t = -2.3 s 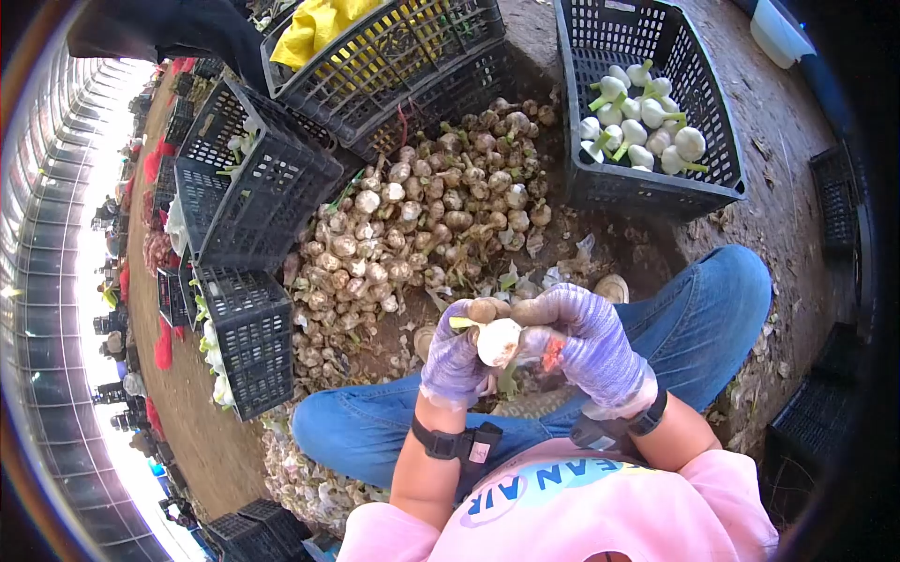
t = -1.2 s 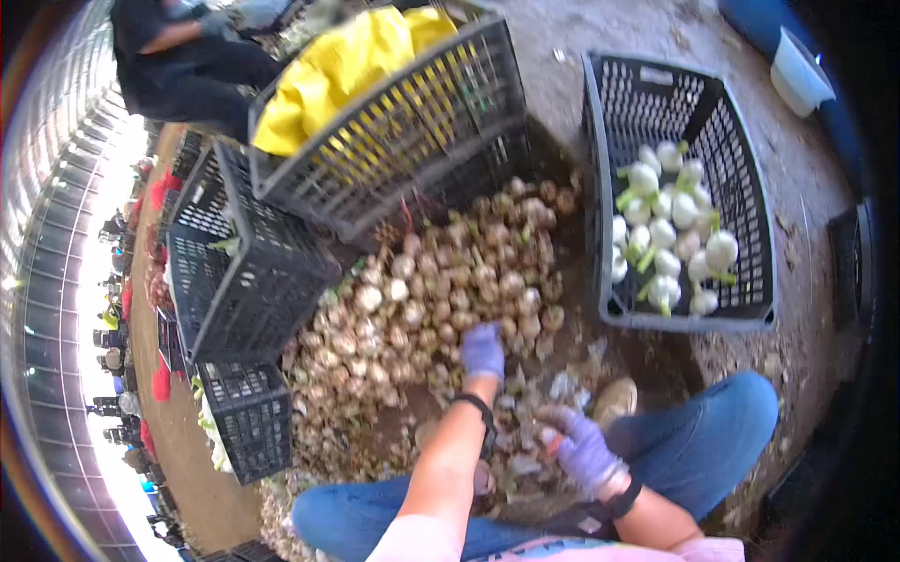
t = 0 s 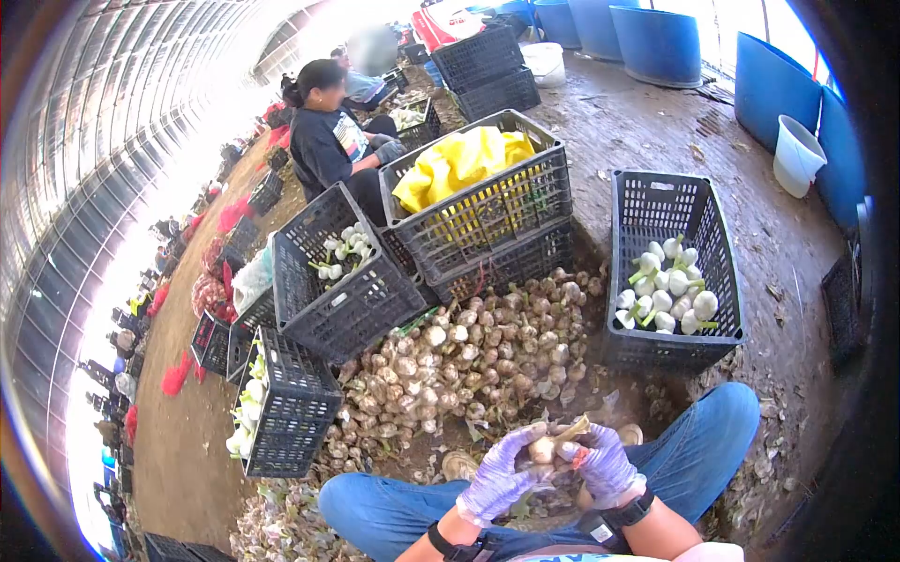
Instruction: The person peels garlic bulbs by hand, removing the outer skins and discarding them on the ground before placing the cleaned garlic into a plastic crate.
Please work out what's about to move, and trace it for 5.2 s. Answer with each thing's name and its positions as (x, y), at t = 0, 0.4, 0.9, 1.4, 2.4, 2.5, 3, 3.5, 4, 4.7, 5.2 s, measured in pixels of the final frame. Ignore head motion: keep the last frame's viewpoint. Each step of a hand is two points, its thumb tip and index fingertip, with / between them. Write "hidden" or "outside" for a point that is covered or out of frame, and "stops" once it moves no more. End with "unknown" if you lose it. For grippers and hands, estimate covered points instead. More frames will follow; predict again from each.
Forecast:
garlic bulb with long thin stem: (543, 450) (565, 438) (565, 430) (547, 441) (545, 443) (547, 445) (542, 441) (547, 437) (554, 426) (335, 295) hidden
left hand: (552, 472)/(542, 431) (577, 457)/(561, 419) (567, 446)/(556, 412) (534, 426)/(544, 419) (554, 458)/(544, 424) (556, 465)/(549, 429) (544, 434)/(541, 412) (541, 438)/(546, 414) (553, 439)/(549, 414) (332, 338)/(338, 324) (533, 384)/(526, 369)
right hand: (563, 444)/(559, 433) (578, 430)/(576, 425) (581, 433)/(576, 418) (567, 454)/(562, 439) (563, 443)/(560, 429) (570, 441)/(564, 431) (564, 440)/(557, 428) (600, 413)/(589, 408) (567, 442)/(573, 420) (557, 457)/(555, 438) (562, 426)/(560, 421)

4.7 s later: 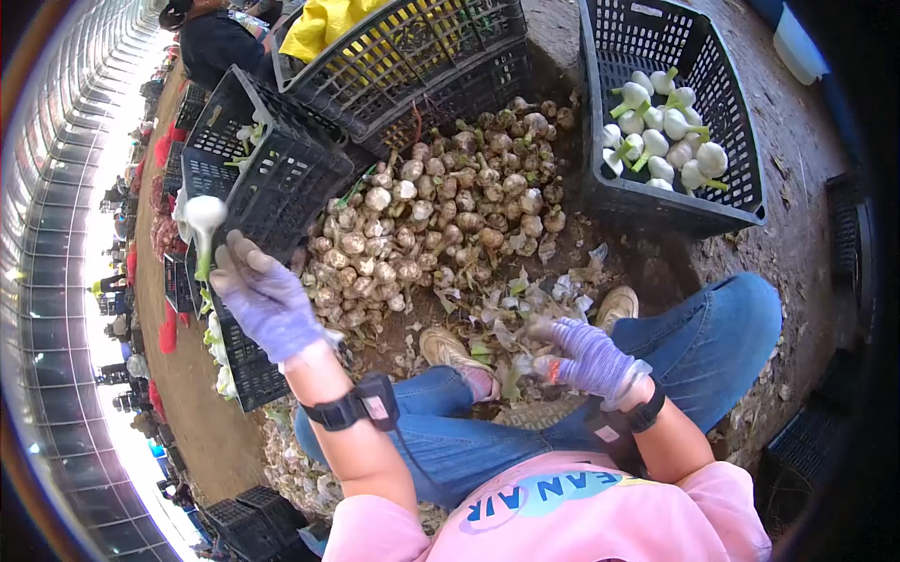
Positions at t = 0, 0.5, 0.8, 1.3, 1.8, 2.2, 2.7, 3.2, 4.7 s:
round garlic bulb with stem: hidden hidden (495, 238) (529, 361) (517, 362) (531, 360) (522, 334) (485, 300) (609, 108)
left hand: (216, 273)/(222, 249) (503, 243)/(493, 223) (512, 248)/(485, 228) (546, 388)/(520, 345) (519, 362)/(525, 334) (505, 332)/(524, 314) (516, 350)/(517, 309) (450, 303)/(471, 277) (557, 314)/(533, 257)
right hand: (539, 365)/(535, 334) (544, 313)/(540, 303) (542, 323)/(536, 304) (556, 347)/(547, 327) (560, 377)/(551, 355) (613, 344)/(570, 338) (617, 325)/(577, 322) (587, 353)/(585, 313) (578, 289)/(572, 269)

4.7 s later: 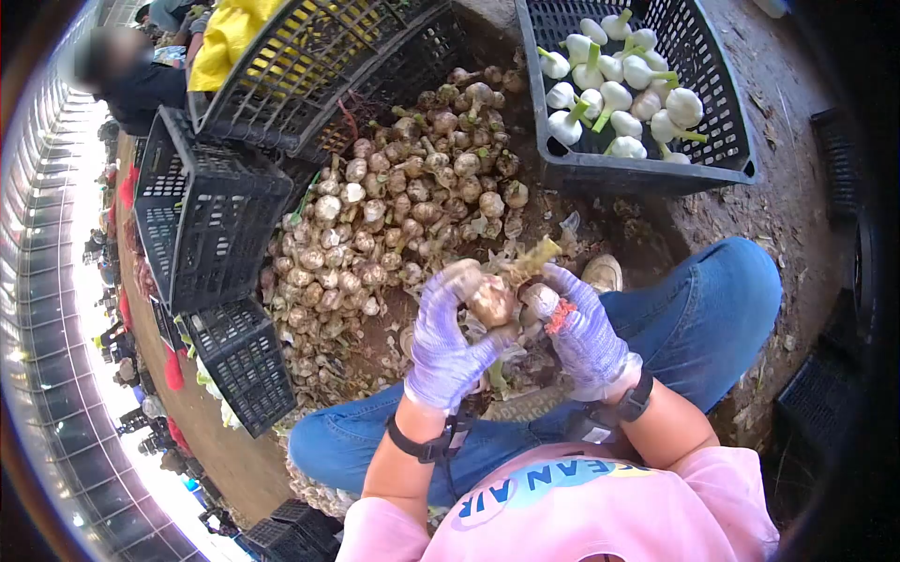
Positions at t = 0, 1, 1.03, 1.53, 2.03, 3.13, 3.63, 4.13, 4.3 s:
garlic bulb with green stem: (491, 301) (485, 357) (488, 360) (479, 399) (424, 340) hidden hidden hidden hidden
large garlic bulb with thick stem: (328, 208) (328, 208) (328, 208) (328, 208) (328, 208) (327, 207) (473, 307) (483, 364) (488, 359)
left hand: (513, 327)/(473, 272) (470, 355)/(486, 320) (467, 354)/(483, 321) (470, 413)/(494, 347) (398, 365)/(401, 313) (341, 204)/(320, 203) (485, 339)/(444, 259) (497, 407)/(456, 323) (457, 361)/(489, 324)
right hand: (531, 301)/(525, 274) (530, 364)/(509, 332) (531, 367)/(509, 335) (583, 355)/(523, 340) (688, 296)/(628, 252) (502, 282)/(496, 269) (499, 300)/(493, 273) (522, 372)/(507, 351) (527, 378)/(512, 354)

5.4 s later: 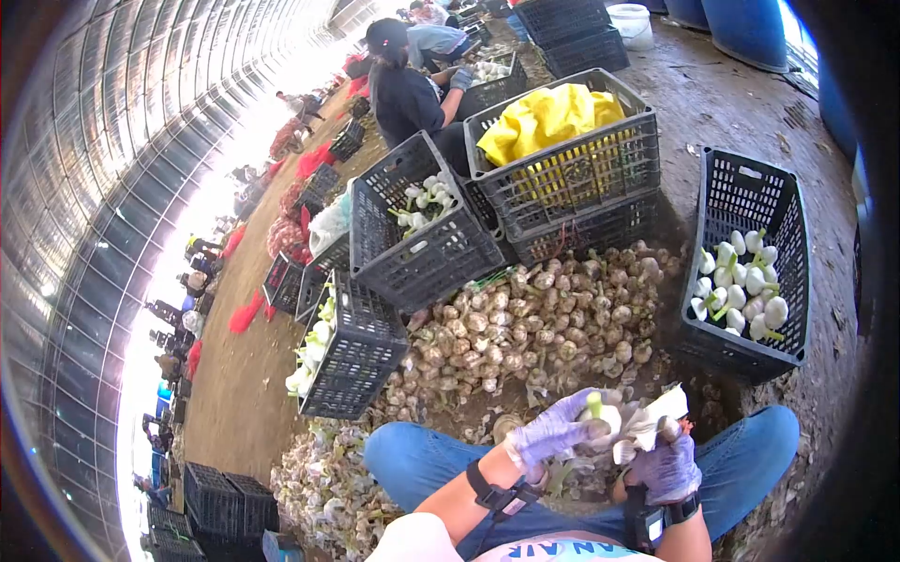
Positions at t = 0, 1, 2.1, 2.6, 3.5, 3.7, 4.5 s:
large garlic bulb with thick stem: (602, 420) (604, 412) (608, 370) (733, 276) stops
garlic bulb with bright green stem: hidden hidden hidden (545, 352) (600, 407) (596, 427) (595, 441)
left hand: (606, 426)/(617, 398) (612, 414)/(615, 397) (594, 352)/(607, 348) (565, 344)/(559, 337) (634, 395)/(618, 352) (624, 436)/(614, 383) (615, 414)/(612, 404)
right hand: (672, 421)/(643, 409) (623, 426)/(630, 405) (670, 376)/(674, 375) (639, 393)/(639, 384) (642, 386)/(638, 374) (639, 400)/(635, 385) (642, 426)/(632, 412)

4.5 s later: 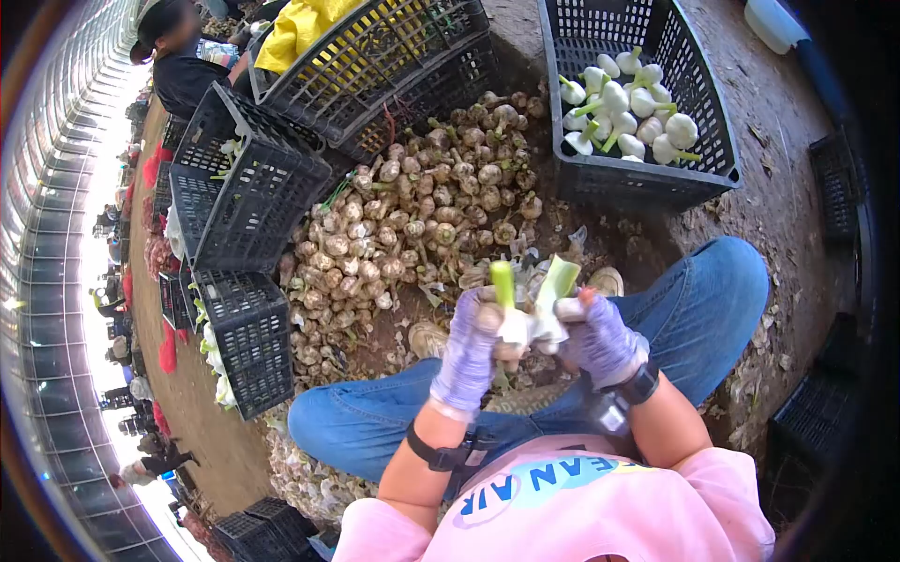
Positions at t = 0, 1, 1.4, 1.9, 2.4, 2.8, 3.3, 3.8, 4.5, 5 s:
garlic bulb with bright green stem: (512, 327) (468, 276) (473, 281) (609, 101) stops
garlic bulb with slim stem: hidden hidden hidden (434, 225) (486, 241) (515, 314) (498, 342) (502, 314) (478, 304) (491, 291)
left hand: (502, 314)/(502, 293) (434, 294)/(437, 269) (447, 281)/(448, 265) (443, 243)/(438, 219) (504, 258)/(486, 223) (525, 342)/(508, 278) (473, 333)/(501, 311) (479, 301)/(496, 280) (459, 325)/(448, 298) (476, 307)/(466, 299)
right hand: (550, 313)/(531, 296) (541, 331)/(551, 262) (572, 256)/(573, 238) (528, 277)/(535, 263) (536, 267)/(534, 244) (531, 303)/(524, 284) (530, 339)/(521, 324) (546, 309)/(517, 292) (611, 263)/(599, 234) (549, 254)/(548, 251)

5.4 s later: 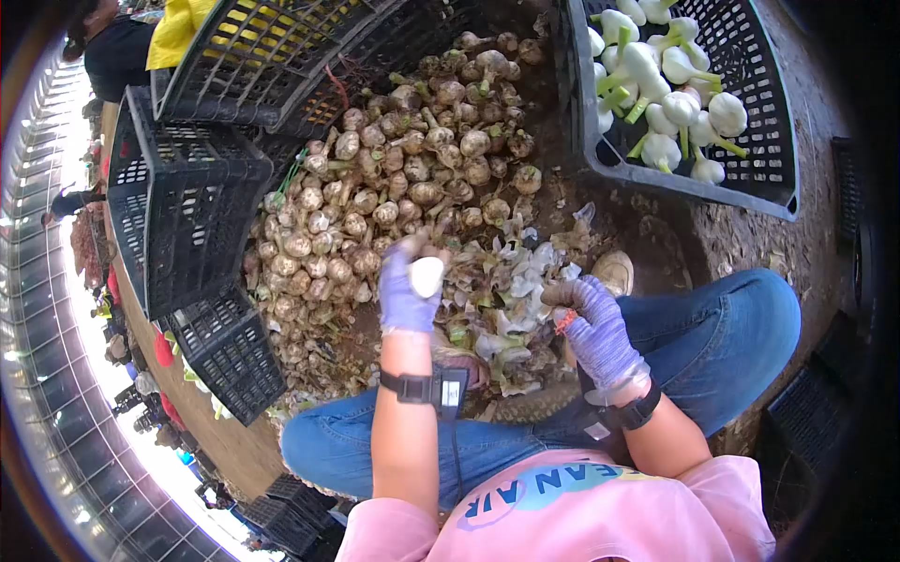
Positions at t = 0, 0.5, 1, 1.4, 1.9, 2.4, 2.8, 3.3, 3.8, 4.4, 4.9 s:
garlic bulb with slim stem: (426, 275) (495, 273) (492, 448) (490, 458) (488, 470) (474, 456) (459, 478) (487, 452) (461, 448) (131, 254) hidden
garlic bulb with short green stem: (496, 212) (526, 239) (509, 354) (505, 412) (508, 384) (505, 384) (450, 397) (493, 364) (485, 370) (130, 204) hidden
left hand: (415, 248)/(418, 239) (512, 238)/(508, 220) (533, 413)/(495, 333) (512, 433)/(487, 405) (463, 417)/(499, 370) (497, 406)/(486, 372) (427, 437)/(425, 384) (462, 390)/(487, 361) (451, 383)/(448, 359) (120, 225)/(95, 209) (400, 216)/(385, 202)
right hand: (553, 313)/(553, 301) (559, 289)/(567, 247) (541, 381)/(534, 341) (530, 436)/(521, 401) (541, 418)/(538, 387) (555, 433)/(534, 394) (678, 378)/(668, 326) (562, 445)/(543, 421) (550, 349)/(550, 339) (531, 331)/(533, 316) (521, 326)/(520, 313)

